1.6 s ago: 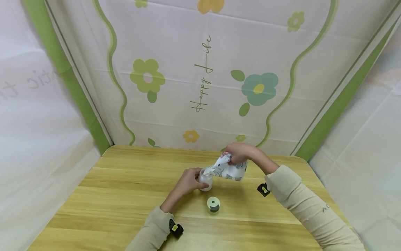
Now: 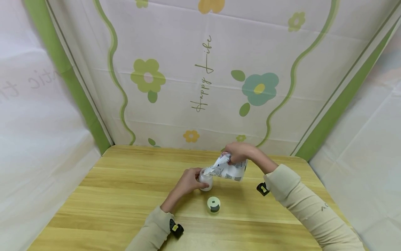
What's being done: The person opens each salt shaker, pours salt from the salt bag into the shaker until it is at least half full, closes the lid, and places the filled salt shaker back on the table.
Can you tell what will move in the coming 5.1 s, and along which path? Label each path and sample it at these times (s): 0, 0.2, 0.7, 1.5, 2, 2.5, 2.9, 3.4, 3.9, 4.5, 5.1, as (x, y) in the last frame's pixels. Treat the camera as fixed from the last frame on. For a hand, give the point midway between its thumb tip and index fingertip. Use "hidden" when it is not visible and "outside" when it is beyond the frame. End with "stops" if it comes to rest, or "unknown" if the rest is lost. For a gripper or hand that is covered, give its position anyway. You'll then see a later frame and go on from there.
white printed salt bag: (227, 168) (228, 168) (228, 167) (227, 168) (227, 167) (227, 167) (227, 168) (227, 168) (229, 170) (231, 176) (234, 177)
right hand: (228, 163) (228, 163) (227, 163) (228, 163) (228, 163) (227, 162) (227, 161) (227, 162) (229, 164) (232, 172) (237, 173)

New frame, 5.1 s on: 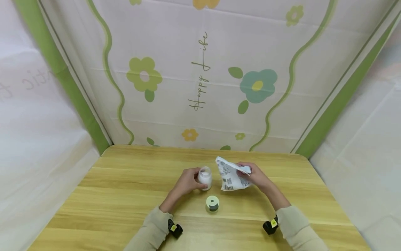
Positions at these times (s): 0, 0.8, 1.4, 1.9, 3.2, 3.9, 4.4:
white printed salt bag: (232, 176) (243, 174) (242, 176) (243, 181) (245, 178) stops
right hand: (235, 172) (247, 171) (247, 171) (248, 183) (252, 184) (254, 179) (258, 175)

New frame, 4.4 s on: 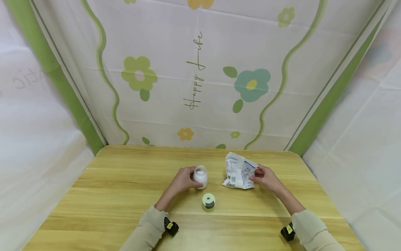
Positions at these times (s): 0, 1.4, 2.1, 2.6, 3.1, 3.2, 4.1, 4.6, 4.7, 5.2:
pale green and gray shaker lid: (209, 201) (209, 201) (209, 201) (209, 201) (208, 201) (208, 201) (210, 192) (210, 179) (211, 176) (210, 168)
right hand: (253, 172) (258, 183) (223, 197) (211, 201) (207, 204) (207, 204) (208, 194) (208, 180) (208, 178) (208, 170)

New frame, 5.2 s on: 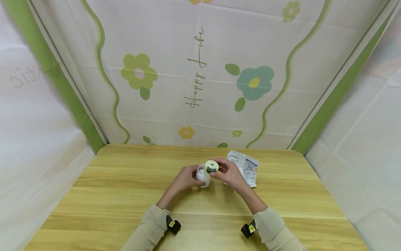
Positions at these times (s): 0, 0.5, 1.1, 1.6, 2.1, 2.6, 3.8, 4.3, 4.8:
pale green and gray shaker lid: (212, 167) (208, 165) (206, 165) stops

